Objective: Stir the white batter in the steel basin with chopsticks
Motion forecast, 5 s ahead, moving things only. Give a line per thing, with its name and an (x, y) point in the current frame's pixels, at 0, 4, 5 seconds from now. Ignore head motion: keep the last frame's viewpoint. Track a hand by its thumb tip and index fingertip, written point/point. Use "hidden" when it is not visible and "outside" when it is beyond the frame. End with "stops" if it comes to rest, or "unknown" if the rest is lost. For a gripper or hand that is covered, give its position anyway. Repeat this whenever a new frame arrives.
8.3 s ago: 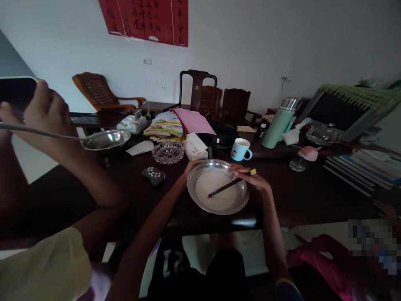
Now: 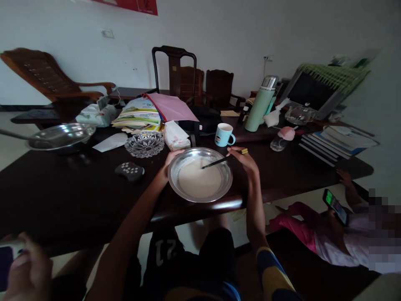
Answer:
black chopsticks with gold ends: (224, 159) (216, 162) (218, 167)
right hand: (226, 149)/(227, 157) (219, 151)/(221, 158) (219, 157)/(221, 163)

